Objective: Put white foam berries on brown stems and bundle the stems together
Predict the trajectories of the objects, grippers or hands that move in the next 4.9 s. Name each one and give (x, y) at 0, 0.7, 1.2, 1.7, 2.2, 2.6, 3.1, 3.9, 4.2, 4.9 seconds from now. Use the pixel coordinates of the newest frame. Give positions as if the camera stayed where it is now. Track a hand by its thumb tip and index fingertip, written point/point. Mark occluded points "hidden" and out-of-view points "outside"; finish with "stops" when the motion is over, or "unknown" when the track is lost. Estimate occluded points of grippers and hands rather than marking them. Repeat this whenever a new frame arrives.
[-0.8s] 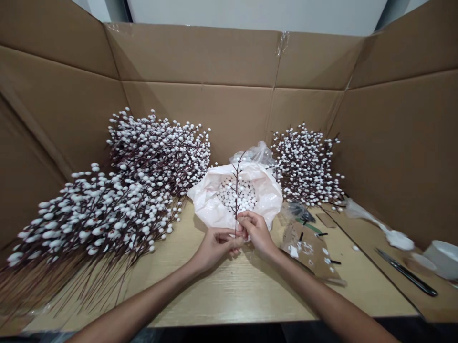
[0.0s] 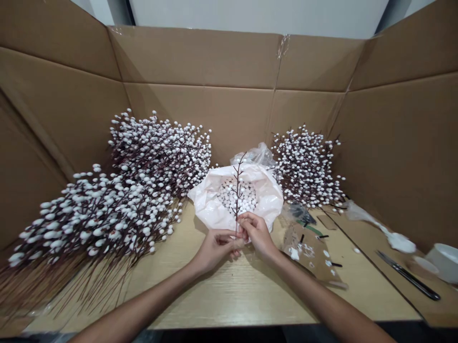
small black glue applicator stick: (336, 265) (336, 265) (336, 265) (336, 265) (340, 264) (342, 260) (313, 259) (308, 256) (310, 257) (284, 212)
right hand: (239, 221)/(237, 221) (240, 222)/(237, 222) (239, 222)/(237, 222) (284, 226)/(279, 224) (340, 269)/(338, 262) (338, 260)/(347, 265) (319, 256)/(315, 260) (314, 256)/(312, 265) (315, 255)/(314, 264) (287, 213)/(287, 215)

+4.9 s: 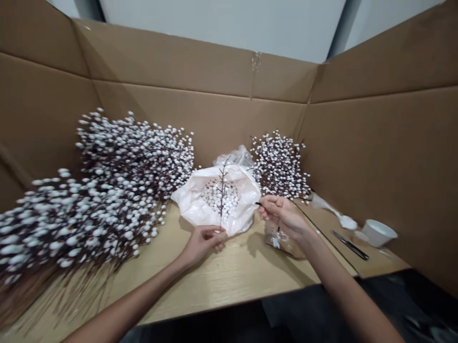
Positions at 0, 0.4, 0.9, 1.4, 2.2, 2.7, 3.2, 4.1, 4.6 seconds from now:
small black glue applicator stick: (258, 204) (227, 198) (228, 203) (228, 203) (230, 202) (244, 173) (237, 183) (239, 183) (262, 171)
right hand: (260, 204)/(261, 206) (228, 195)/(229, 199) (234, 203)/(230, 204) (234, 204)/(229, 205) (235, 203)/(231, 203) (246, 173)/(244, 175) (242, 181)/(240, 184) (241, 181)/(240, 185) (264, 171)/(263, 171)

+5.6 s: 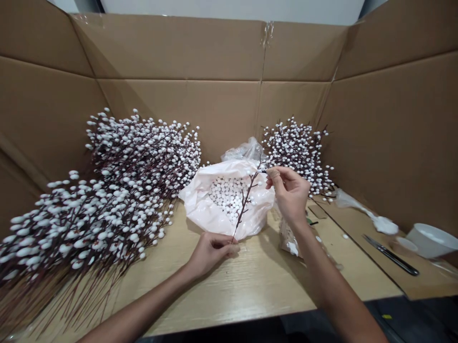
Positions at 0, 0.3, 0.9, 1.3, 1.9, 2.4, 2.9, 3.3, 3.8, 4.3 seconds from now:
brown stem with white berries: (246, 199) (246, 199) (252, 204) (254, 207) (253, 206) (253, 206) (253, 206) (250, 203) stops
small black glue applicator stick: (263, 171) (265, 172) (289, 163) (296, 162) (291, 165) (290, 165) (293, 164) (300, 161) (328, 231) (328, 246)
right hand: (270, 170)/(268, 173) (271, 169)/(269, 172) (294, 162)/(290, 164) (299, 159)/(296, 163) (293, 162)/(291, 165) (291, 163)/(290, 166) (294, 163)/(293, 164) (303, 160)/(300, 161) (333, 232)/(331, 233) (332, 244)/(330, 246)

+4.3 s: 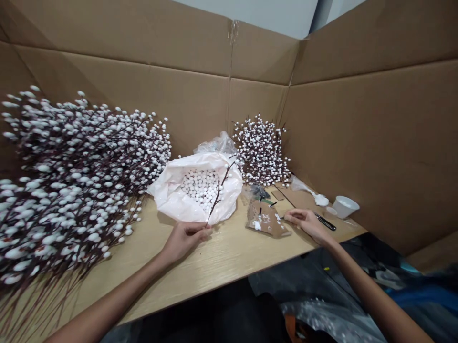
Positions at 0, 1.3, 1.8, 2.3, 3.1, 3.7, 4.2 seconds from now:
brown stem with white berries: (219, 191) (188, 174) (198, 107) (211, 73) (230, 35) (164, 28) (148, 49)
white foam berry: hidden hidden hidden hidden (206, 159) (187, 126) (190, 127)
left hand: (210, 230)/(212, 234) (204, 219)/(202, 230) (201, 215)/(195, 219) (194, 186)/(202, 183) (202, 158)/(205, 150) (180, 127)/(180, 117) (187, 132)/(183, 118)
right hand: (284, 216)/(284, 219) (185, 200)/(192, 204) (198, 137)/(203, 141) (212, 109)/(210, 117) (237, 106)/(237, 120) (209, 119)/(208, 136) (206, 127)/(215, 144)

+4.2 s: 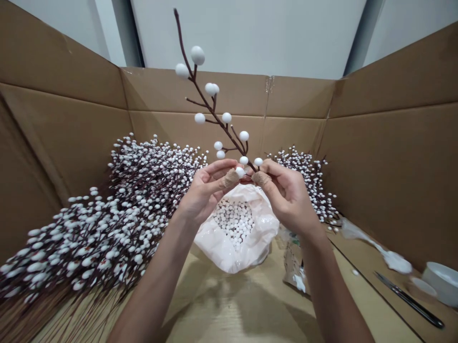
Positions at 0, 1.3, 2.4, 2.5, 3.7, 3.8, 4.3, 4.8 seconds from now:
brown stem with white berries: (218, 119) (270, 94) hidden outside hidden hidden hidden outside
left hand: (238, 178)/(233, 163) (249, 185)/(243, 161) (299, 249)/(312, 242) (297, 247)/(308, 245) (439, 266)/(435, 266) (456, 264)/(456, 266) (453, 242)/(441, 252) (278, 182)/(265, 182)
right hand: (255, 173)/(262, 190) (279, 163)/(272, 169) outside outside unknown

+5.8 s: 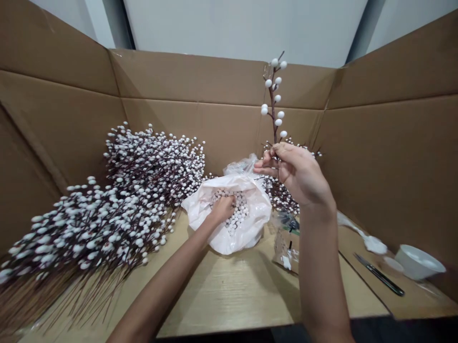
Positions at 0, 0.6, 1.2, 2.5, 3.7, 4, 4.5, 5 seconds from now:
brown stem with white berries: (273, 112) (266, 100) (230, 105) (217, 123) (216, 128) (219, 128) (230, 122) (253, 132)
white foam berry: hidden (234, 163) (238, 162) (240, 167) (241, 167) (240, 166) (243, 162) (261, 174)
left hand: (232, 209)/(237, 205) (226, 163)/(229, 157) (231, 166)/(229, 153) (239, 172)/(237, 157) (244, 171)/(239, 159) (244, 169)/(239, 159) (246, 160)/(245, 151) (264, 157)/(263, 155)
right hand: (273, 147)/(274, 157) (271, 150)/(268, 164) (256, 162)/(254, 173) (248, 169)/(254, 183) (247, 167)/(248, 180) (246, 166)/(245, 178) (252, 167)/(247, 174) (266, 186)/(261, 188)

